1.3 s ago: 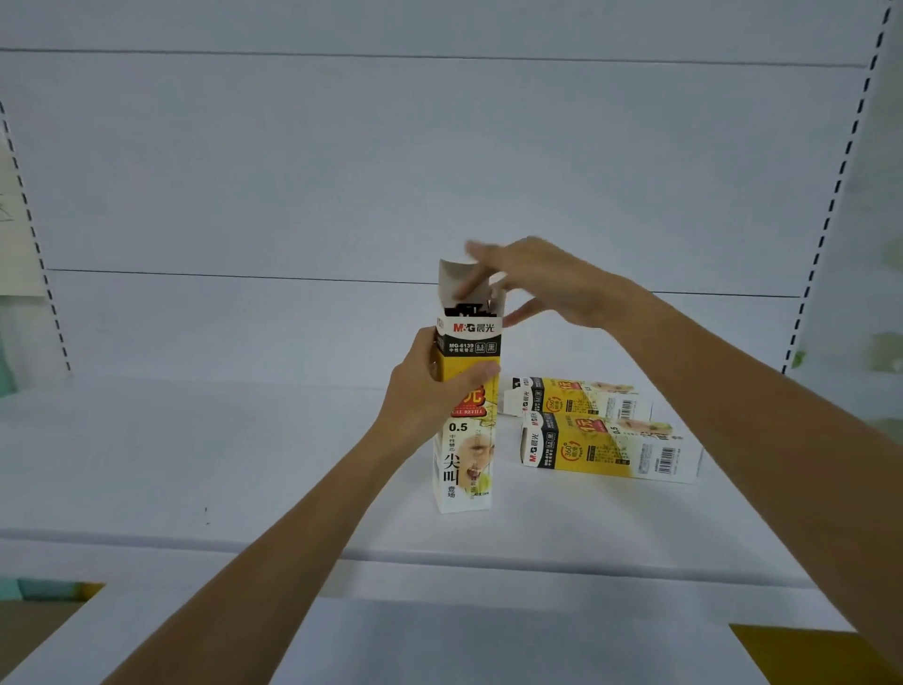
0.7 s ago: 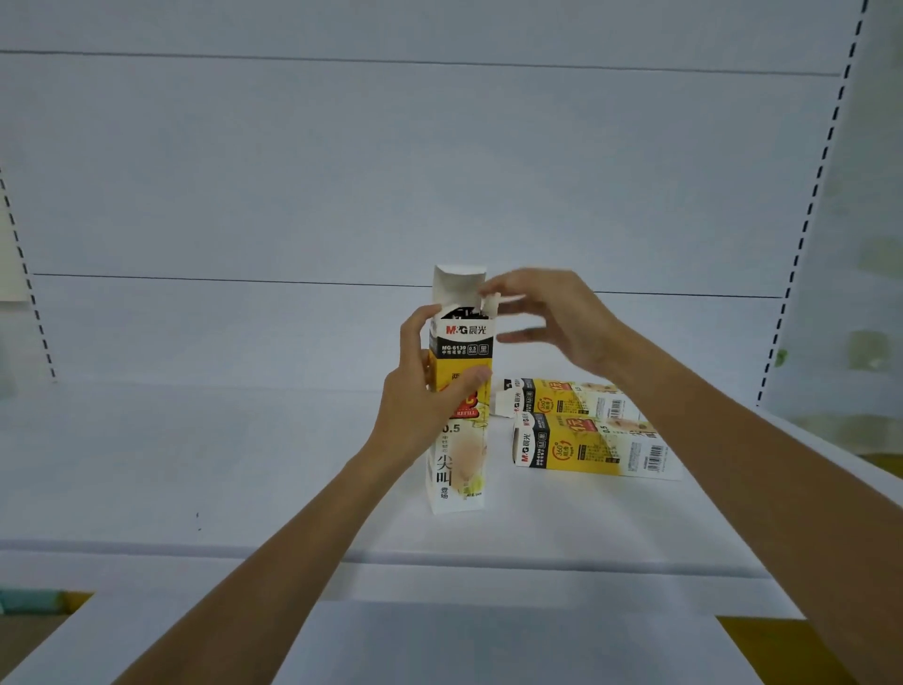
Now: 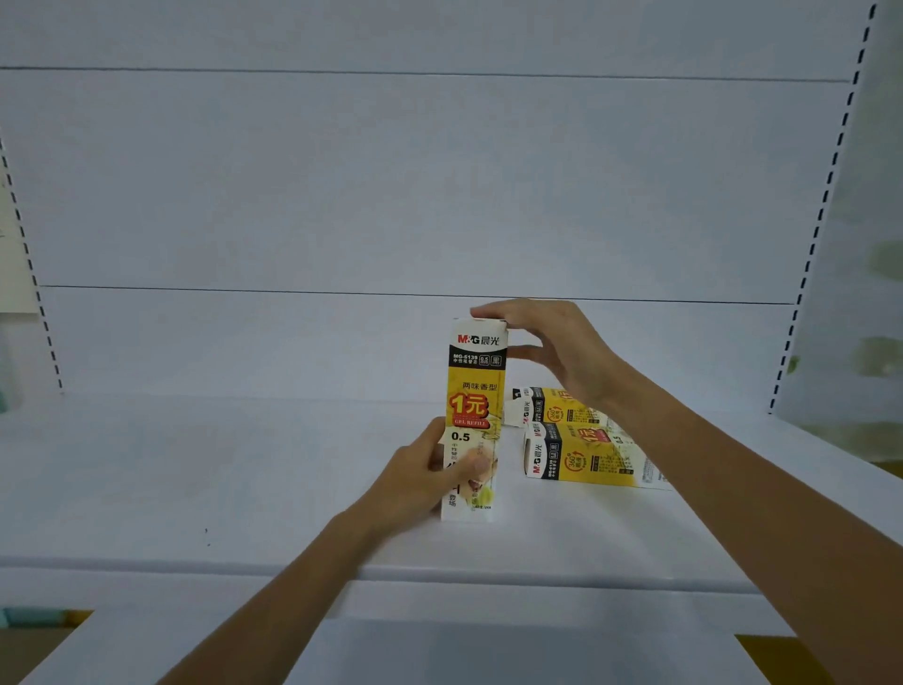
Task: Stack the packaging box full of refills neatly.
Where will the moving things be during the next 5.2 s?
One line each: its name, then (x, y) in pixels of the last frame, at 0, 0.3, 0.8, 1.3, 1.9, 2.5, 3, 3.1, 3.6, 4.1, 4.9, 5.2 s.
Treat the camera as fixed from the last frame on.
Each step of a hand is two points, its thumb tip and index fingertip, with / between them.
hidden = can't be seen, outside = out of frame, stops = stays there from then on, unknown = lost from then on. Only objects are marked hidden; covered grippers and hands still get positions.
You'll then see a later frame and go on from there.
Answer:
yellow and white pen refill box: (474, 419) (472, 421) (474, 424) (476, 423) (528, 479) (621, 481) (615, 470) (621, 471) (611, 470) stops
yellow and white pen refill box: (576, 407) (576, 407) (576, 407) (576, 407) (576, 407) (576, 407) (576, 407) (576, 407) (599, 399) (516, 340) (508, 428) (495, 434)
left hand: (488, 454)/(482, 421) (487, 452)/(479, 427) (493, 455)/(470, 416) (480, 365)/(437, 290) (471, 411)/(443, 425) (575, 481)/(530, 467) (563, 475)/(542, 436) (567, 485)/(539, 451) (511, 473)/(496, 461) (519, 372)/(456, 270) (495, 444)/(468, 332) (493, 445)/(466, 335)
right hand: (496, 317)/(473, 313) (482, 314)/(462, 313) (466, 350)/(456, 313) (471, 346)/(458, 312) (572, 428)/(568, 408) (686, 495)/(688, 427) (674, 410)/(655, 410) (654, 395)/(652, 379) (567, 412)/(562, 398) (463, 336)/(491, 301) (486, 373)/(472, 349) (487, 355)/(461, 301)

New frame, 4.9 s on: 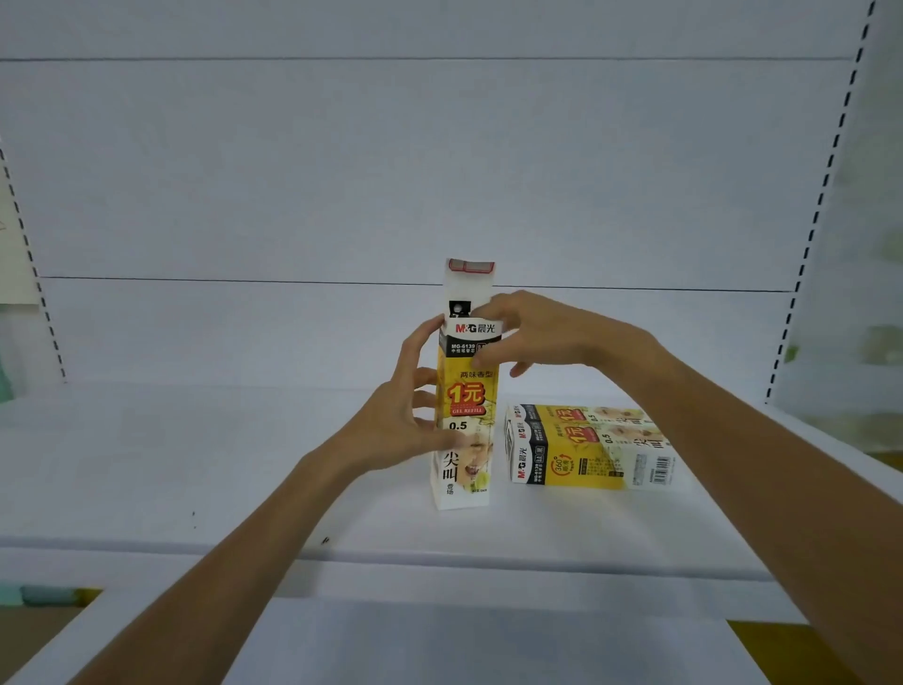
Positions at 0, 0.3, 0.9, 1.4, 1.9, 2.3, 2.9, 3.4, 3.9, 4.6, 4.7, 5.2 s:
yellow and white pen refill box: (467, 412) (465, 412) (468, 411) (467, 411) (468, 411) (466, 407) (468, 406) (469, 405) (471, 406) (465, 408) (453, 405) (535, 413)
left hand: (475, 431)/(446, 320) (472, 432)/(445, 323) (473, 430)/(439, 321) (470, 397)/(444, 316) (471, 394)/(450, 308) (471, 458)/(434, 359) (475, 456)/(436, 362) (475, 455)/(436, 363) (473, 456)/(436, 364) (480, 369)/(461, 301) (466, 369)/(440, 309) (531, 426)/(467, 394)
right hand: (465, 360)/(451, 337) (463, 342)/(440, 289) (459, 354)/(439, 322) (488, 307)/(485, 287) (479, 308)/(461, 289) (479, 305)/(459, 303) (462, 304)/(448, 292) (451, 327)/(449, 295) (467, 301)/(449, 297) (466, 367)/(494, 303) (463, 399)/(492, 347) (628, 475)/(612, 390)

